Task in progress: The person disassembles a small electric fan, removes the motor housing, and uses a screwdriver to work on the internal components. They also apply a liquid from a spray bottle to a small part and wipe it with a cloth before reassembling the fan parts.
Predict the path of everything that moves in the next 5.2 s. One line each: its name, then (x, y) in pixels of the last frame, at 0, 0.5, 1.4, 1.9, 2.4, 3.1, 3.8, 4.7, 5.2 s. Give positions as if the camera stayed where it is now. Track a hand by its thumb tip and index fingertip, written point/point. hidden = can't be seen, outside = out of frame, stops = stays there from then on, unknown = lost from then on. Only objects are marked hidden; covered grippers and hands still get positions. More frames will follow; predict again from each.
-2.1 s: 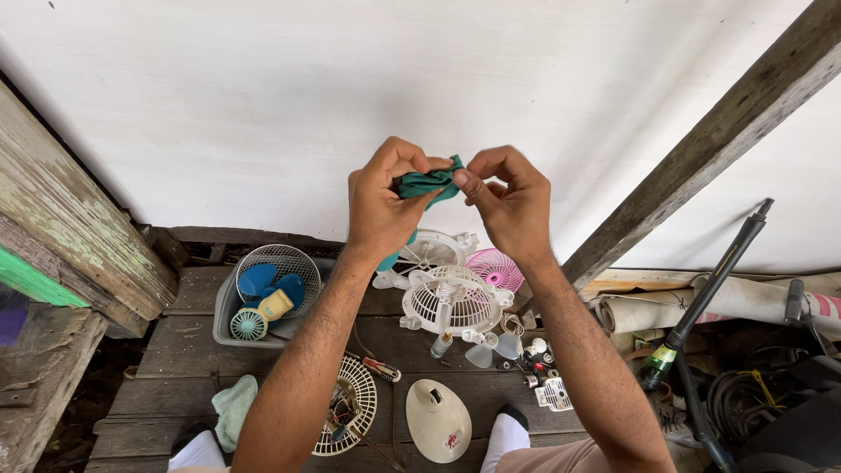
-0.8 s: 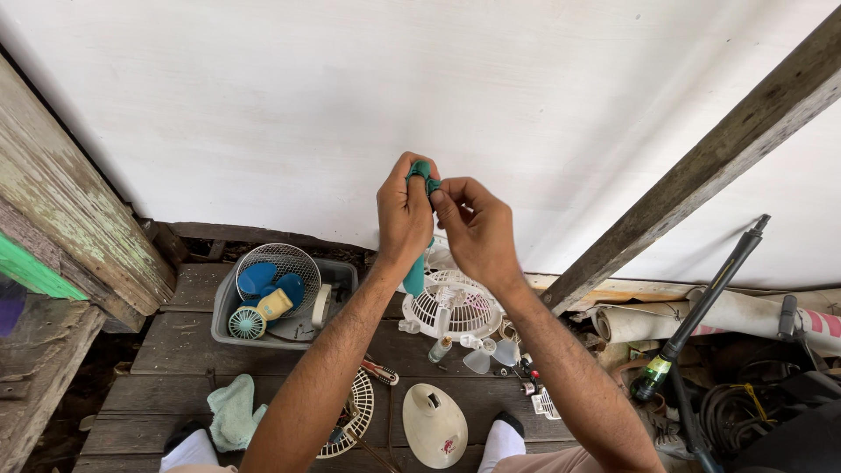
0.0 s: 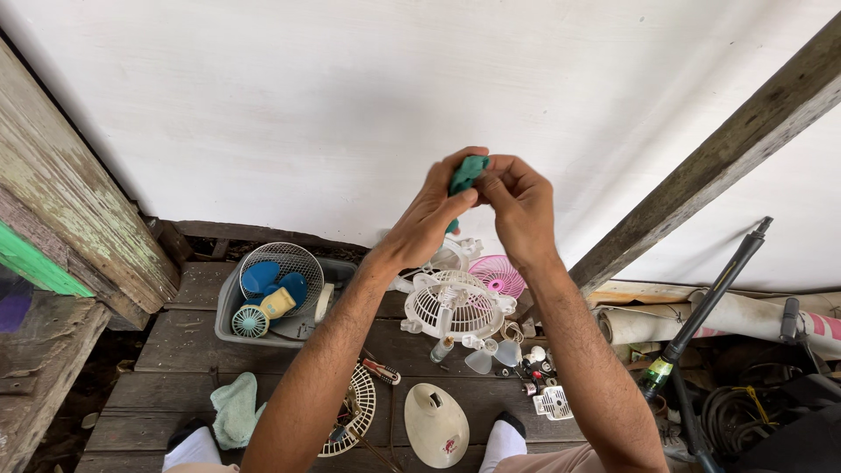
dark teal cloth: (465, 176) (458, 179) (459, 185) (446, 186) (441, 189) (446, 196) (443, 220) (421, 257) (393, 323)
left hand: (464, 193)/(477, 153) (454, 171)/(461, 178) (462, 184)/(460, 180) (434, 166)/(442, 184) (438, 189)/(445, 175) (456, 186)/(461, 166) (430, 165)/(433, 188) (407, 236)/(417, 239) (336, 320)/(334, 315)
right hand: (484, 174)/(476, 169) (462, 184)/(476, 172) (474, 175)/(473, 162) (460, 186)/(455, 179) (456, 192)/(455, 180) (474, 171)/(465, 177) (451, 188)/(451, 194) (417, 254)/(413, 262) (390, 308)/(392, 315)

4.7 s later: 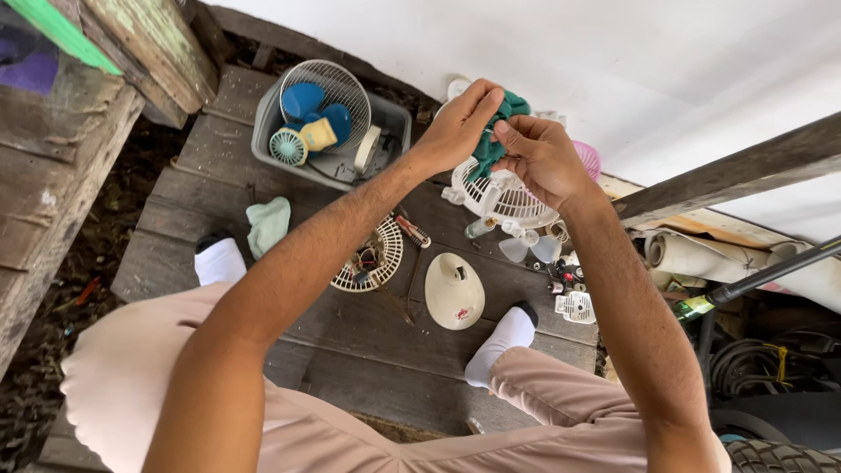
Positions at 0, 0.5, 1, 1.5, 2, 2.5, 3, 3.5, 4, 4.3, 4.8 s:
dark teal cloth: (497, 131) (436, 198) (425, 198) (425, 190) stops
cream fan grille with motor: (365, 252) (365, 252) (365, 252) (365, 233) stops
left hand: (496, 96)/(504, 105) (381, 178)/(381, 171) (344, 210)/(342, 208) (361, 249)/(341, 228) (361, 245)/(343, 230) stops
right hand: (502, 123)/(493, 133) (439, 181)/(439, 189) (425, 193)/(429, 190) (360, 227)/(356, 220) (356, 234)/(355, 230) (363, 239)/(355, 232) (367, 240)/(359, 231) (364, 238)/(360, 234) (360, 238)/(370, 239) (365, 239)/(369, 240) (359, 217)/(361, 216)

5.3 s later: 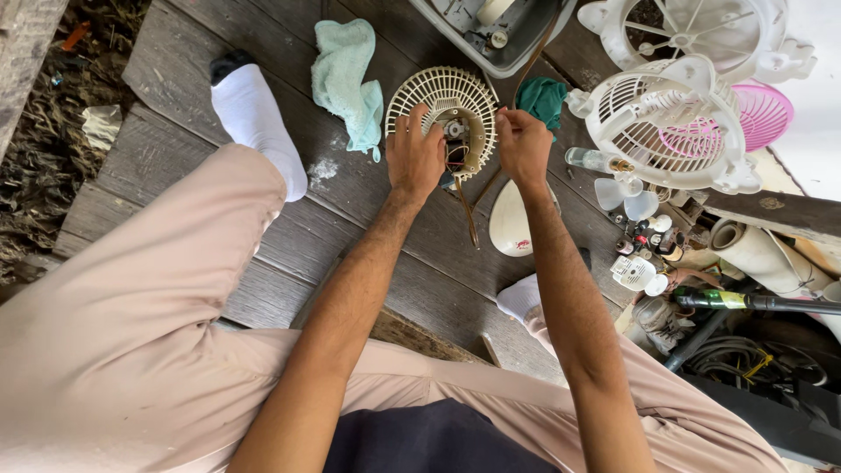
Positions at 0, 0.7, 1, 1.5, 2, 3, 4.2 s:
cream fan grille with motor: (443, 122) (445, 124) (440, 126) (436, 131) stops
red-handled screwdriver: (503, 116) (507, 131) (532, 121) (504, 157) (482, 154) (455, 148) hidden
left hand: (445, 143)/(436, 131) (441, 149)/(439, 130) (436, 163)/(434, 120) (436, 161)/(434, 120) (435, 161)/(433, 123) (439, 159)/(432, 125) (436, 170)/(434, 131)
right hand: (500, 116)/(501, 115) (507, 148)/(521, 127) (543, 140)/(548, 127) (526, 183)/(522, 154) (497, 184)/(495, 153) (462, 175)/(440, 152) (434, 164)/(461, 144)

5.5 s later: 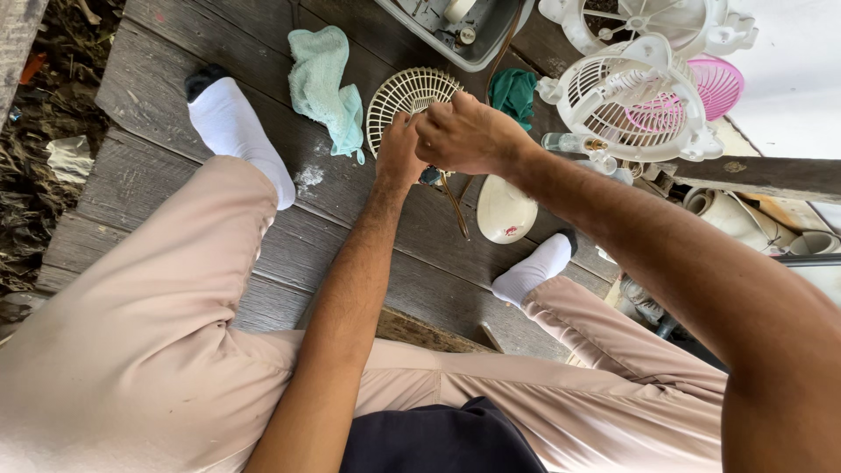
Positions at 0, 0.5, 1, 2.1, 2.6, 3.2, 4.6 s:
left hand: (433, 147)/(424, 120) (437, 149)/(424, 118) (431, 153)/(425, 121) (431, 146)/(429, 116) (434, 159)/(431, 120) (444, 160)/(437, 126) (443, 161)/(433, 122)
right hand: (456, 137)/(449, 135) (459, 142)/(453, 137) (453, 152)/(429, 124) (447, 145)/(452, 126) (458, 164)/(453, 144) (454, 153)/(464, 155) (450, 157)/(451, 145)

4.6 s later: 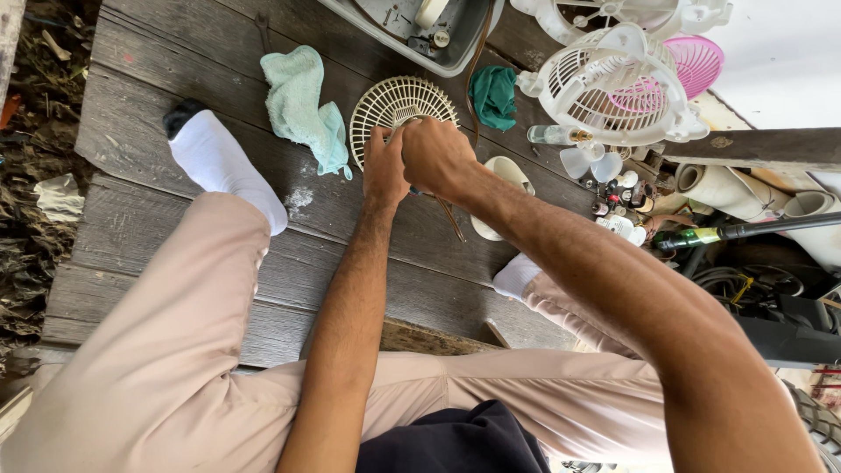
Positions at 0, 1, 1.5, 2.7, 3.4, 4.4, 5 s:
cream fan grille with motor: (403, 130) (400, 134) (404, 133) (406, 135) (405, 122) (412, 122) (505, 49)
red-handled screwdriver: hidden (494, 134) (488, 132) (476, 123) (471, 151) stops
left hand: (420, 167)/(406, 129) (411, 171)/(405, 129) (431, 166)/(414, 119) (414, 155)/(412, 149) (435, 183)/(390, 128) (472, 186)/(428, 102) (517, 164)/(610, 71)
right hand: (424, 165)/(424, 152) (489, 136)/(489, 135) (479, 142)/(485, 132) (464, 146)/(476, 120) (441, 139)/(447, 125) (457, 158)/(453, 153) (593, 69)/(555, 68)

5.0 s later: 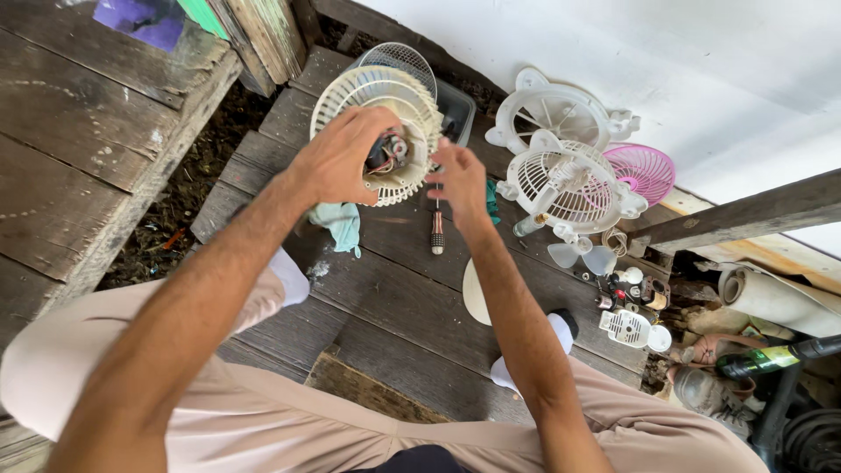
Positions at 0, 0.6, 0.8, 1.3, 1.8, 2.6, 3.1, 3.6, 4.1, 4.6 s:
dark teal cloth: (491, 200) (491, 200) (491, 200) (491, 200) (467, 212) (466, 203) (465, 212) (460, 225) stops
cream fan grille with motor: (377, 137) (439, 156) (434, 174) (425, 187) (425, 183) (432, 177) stops
cream plastic motor housing: (410, 133) (410, 133) (410, 133) (410, 133) (410, 133) (410, 133) (404, 142) (415, 127) (445, 66) (540, 91)
left hand: (373, 193)/(395, 125) (400, 177)/(475, 142) (401, 176)/(471, 152) (398, 179)/(459, 161) (404, 186)/(462, 175) (417, 189)/(469, 154) (408, 134)/(419, 133) (403, 129)/(411, 122) (418, 63)/(424, 25) (505, 76)/(521, 46)
right hand: (442, 142)/(436, 151) (491, 173)/(466, 167) (480, 190)/(454, 186) (463, 199)/(447, 198) (457, 215)/(477, 209) (468, 199)/(469, 210) (468, 204)/(476, 210) (464, 220)/(473, 220) (479, 170)/(484, 168) (562, 124)/(549, 116)

